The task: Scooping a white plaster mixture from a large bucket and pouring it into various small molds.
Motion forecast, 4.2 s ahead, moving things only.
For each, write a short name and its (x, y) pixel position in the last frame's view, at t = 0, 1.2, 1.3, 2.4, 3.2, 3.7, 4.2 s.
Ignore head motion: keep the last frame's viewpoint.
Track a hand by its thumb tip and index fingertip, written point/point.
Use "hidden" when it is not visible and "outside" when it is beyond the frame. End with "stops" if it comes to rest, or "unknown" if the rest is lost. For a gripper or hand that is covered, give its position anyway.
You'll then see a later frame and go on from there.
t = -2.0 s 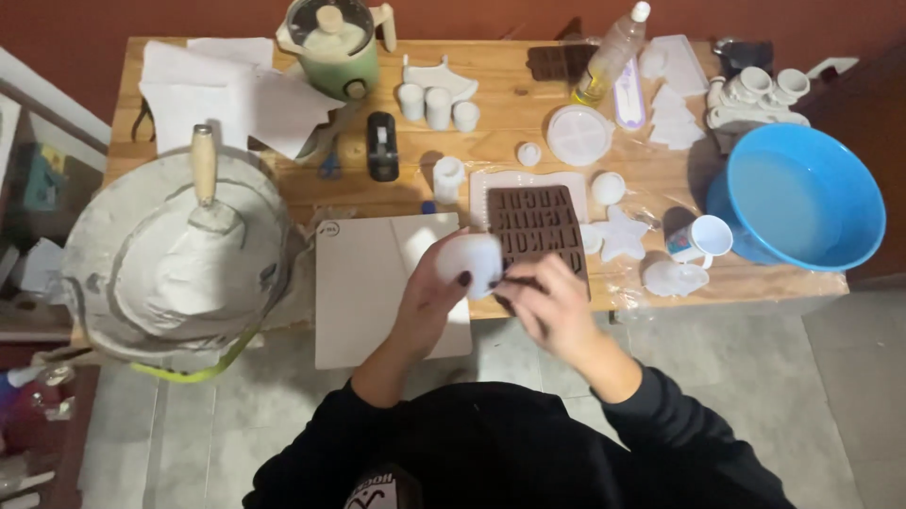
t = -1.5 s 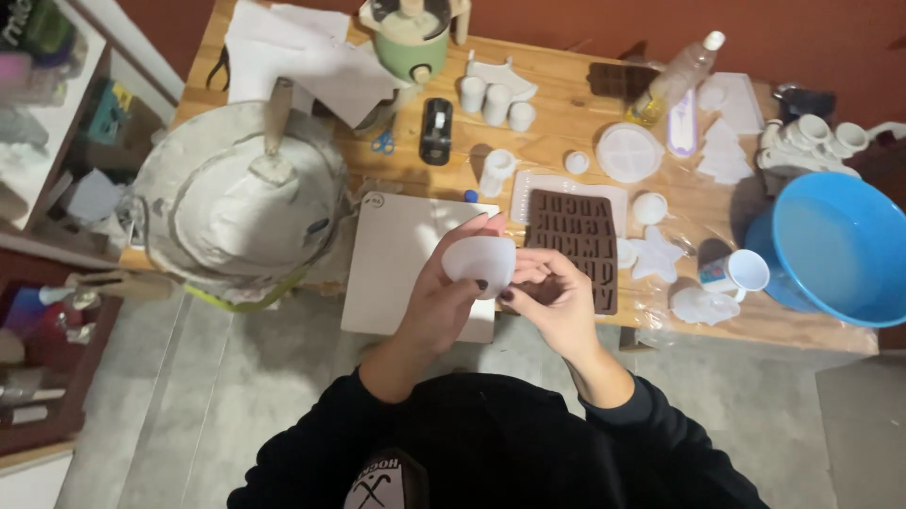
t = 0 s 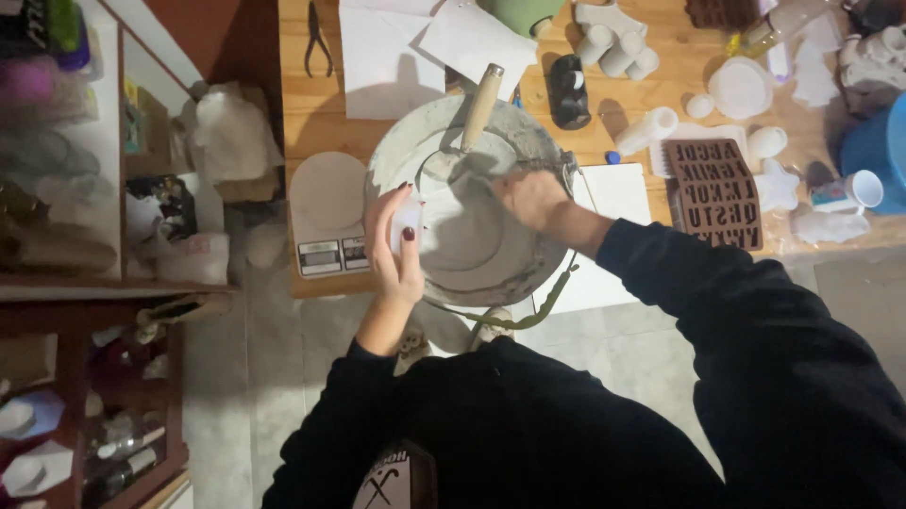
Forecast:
translucent heart-shaped silicone mold: (406, 226) (418, 143) (473, 87) (454, 144) (445, 145) (431, 146) (428, 135)
trowel with wooden handle: (469, 137) (469, 137) (477, 132) (463, 111) (453, 111) (439, 108) (439, 96)
spoon with dark blue handle: (484, 180) (505, 230) (508, 224) (475, 208) (480, 176) (465, 171) (514, 201)
left hand: (405, 225)/(402, 191) (453, 147)/(442, 127) (498, 100)/(494, 96) (489, 169)/(500, 126) (479, 165)/(488, 127) (461, 166)/(475, 127) (464, 161)/(473, 119)
right hand: (516, 200)/(513, 195) (530, 232)/(515, 228) (529, 230)/(517, 225) (499, 211)/(494, 209) (499, 183)/(486, 181) (484, 167)/(470, 167) (541, 191)/(532, 188)

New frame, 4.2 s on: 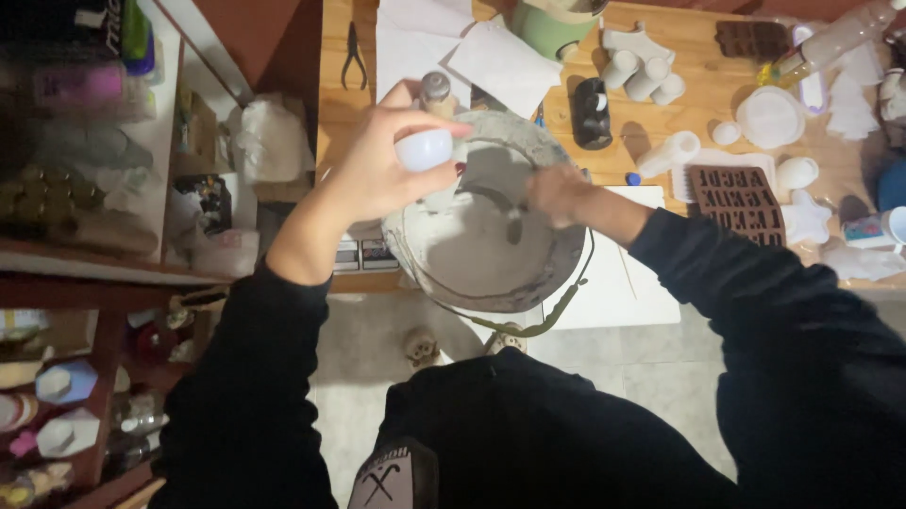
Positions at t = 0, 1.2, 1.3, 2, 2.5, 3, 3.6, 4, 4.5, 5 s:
translucent heart-shaped silicone mold: (423, 148) (428, 142) (424, 144) (446, 164) (454, 175) (441, 151) (443, 134) stops
trowel with wooden handle: (440, 112) (437, 102) (434, 103) (455, 126) (463, 143) (443, 131) (455, 103) stops
spoon with dark blue handle: (518, 216) (463, 260) (487, 269) hidden hidden (509, 223) (514, 198) (510, 228) (498, 210) hidden
left hand: (457, 175)/(467, 135) (459, 166)/(470, 127) (457, 166)/(466, 129) (471, 183)/(484, 148) (474, 196)/(486, 165) (471, 171)/(470, 150) (475, 148)/(478, 121) (474, 147)/(480, 113) (476, 155)/(484, 123) (478, 154)/(488, 119)
right hand: (545, 207)/(537, 205) (485, 263)/(481, 255) (512, 264)/(511, 259) (538, 235)/(535, 231) (533, 226)/(536, 223) (520, 229)/(521, 231) (525, 215)/(525, 215) (522, 235)/(520, 230) (516, 224)/(516, 225) (515, 225)/(519, 224)

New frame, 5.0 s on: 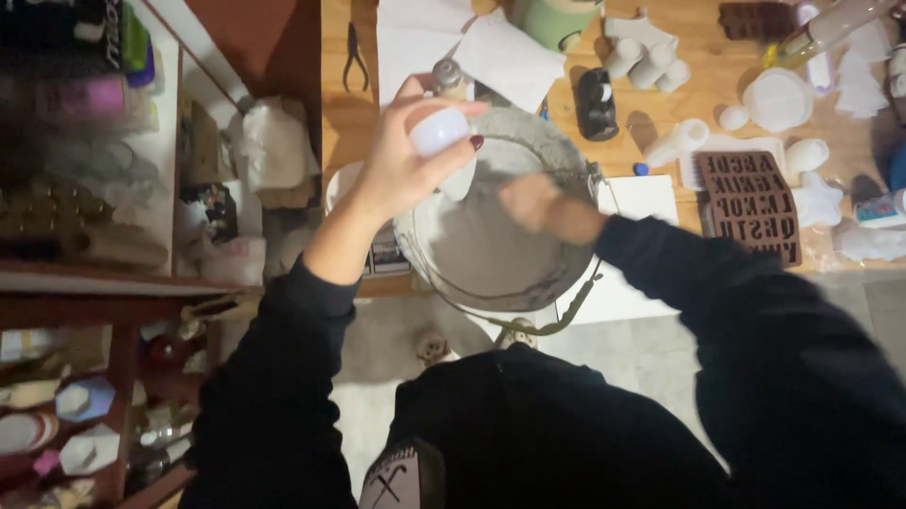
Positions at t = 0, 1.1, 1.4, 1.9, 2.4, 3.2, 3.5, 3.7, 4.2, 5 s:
translucent heart-shaped silicone mold: (439, 131) (430, 154) (402, 144) (381, 169) (378, 211) (485, 202) (517, 205) (519, 203) (516, 201) (487, 200)
trowel with wooden handle: (452, 93) (440, 166) (432, 158) stops
spoon with dark blue handle: hidden (521, 211) (499, 256) (516, 203) (504, 242) (632, 172) (620, 170) (613, 175) (596, 184) (612, 149)
left hand: (473, 147)/(481, 111) (456, 163)/(461, 144) (431, 149)/(433, 132) (378, 142)/(397, 134) (333, 183)/(388, 175) (450, 176)/(496, 170) (485, 169)/(533, 160) (485, 166)/(532, 156) (479, 167)/(524, 156) (451, 175)/(502, 166)
right hand: (514, 214)/(517, 214) (531, 223)/(533, 223) (519, 242)/(520, 244) (521, 202)/(522, 198) (529, 234)/(522, 228) (683, 168)/(674, 148) (670, 168)/(662, 149) (660, 175)/(664, 160) (643, 197)/(645, 186) (658, 162)/(651, 153)

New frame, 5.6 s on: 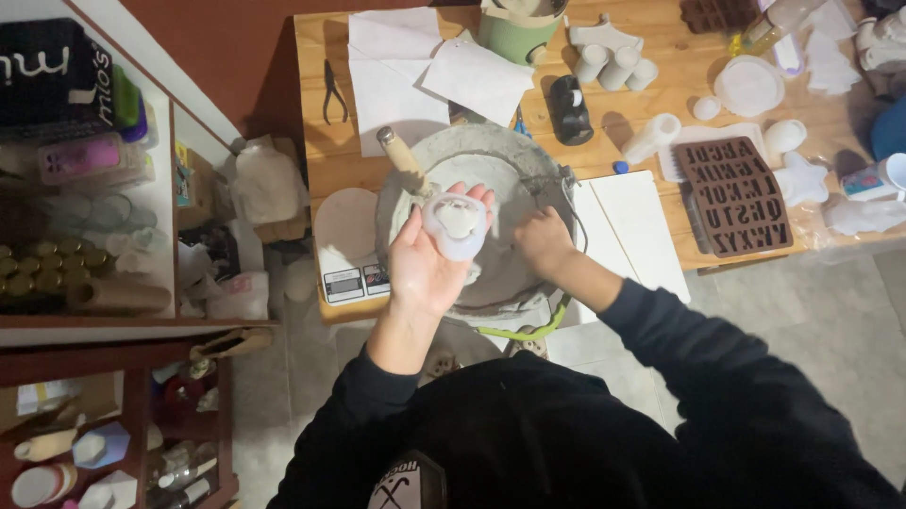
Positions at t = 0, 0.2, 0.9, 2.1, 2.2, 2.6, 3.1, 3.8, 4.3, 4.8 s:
translucent heart-shaped silicone mold: (456, 225) (480, 230) (581, 235) (623, 233) (621, 234) (622, 235) (616, 235) (580, 231) (515, 232) (518, 256)
spoon with dark blue handle: (510, 243) (524, 246) hidden hidden hidden hidden hidden hidden (537, 246) (537, 246)
left hand: (416, 204)/(462, 185) (441, 206)/(488, 190) (540, 212)/(585, 191) (580, 216)/(625, 188) (580, 215)/(625, 188) (578, 216)/(627, 188) (574, 217)/(619, 191) (537, 220)/(569, 188) (470, 228)/(514, 191) (472, 247)/(511, 209)
right hand: (527, 247)/(528, 244) (537, 259)/(539, 242) (620, 288)/(636, 261) (665, 294)/(684, 264) (666, 294)/(682, 265) (665, 300)/(674, 248) (668, 298)/(657, 241) (682, 291)/(668, 237) (630, 233)/(636, 215) (512, 295)/(506, 269)

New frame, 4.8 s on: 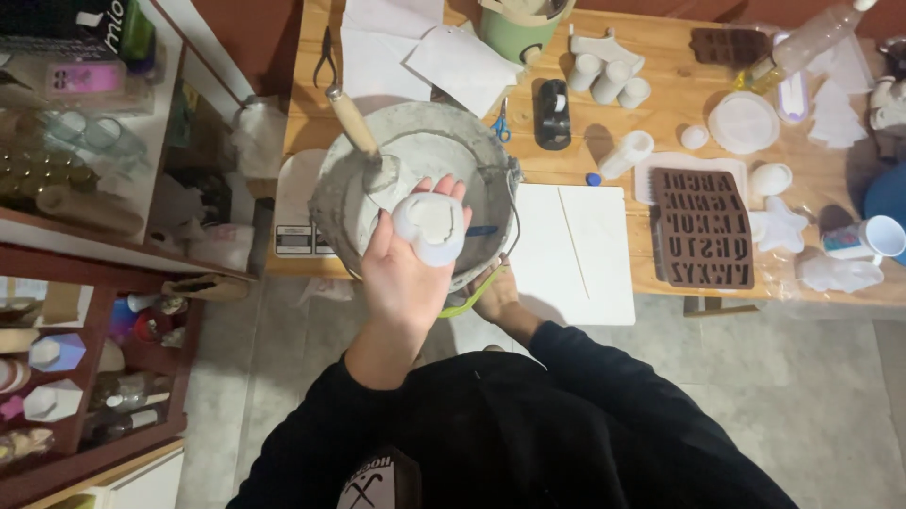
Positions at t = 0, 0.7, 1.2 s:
translucent heart-shaped silicone mold: (429, 228) (498, 224) (498, 225)
left hand: (382, 208)/(432, 180) (456, 200)/(509, 178) (457, 198)/(508, 178)
right hand: (463, 284)/(463, 258) (543, 288)/(561, 251) (529, 281)/(563, 222)

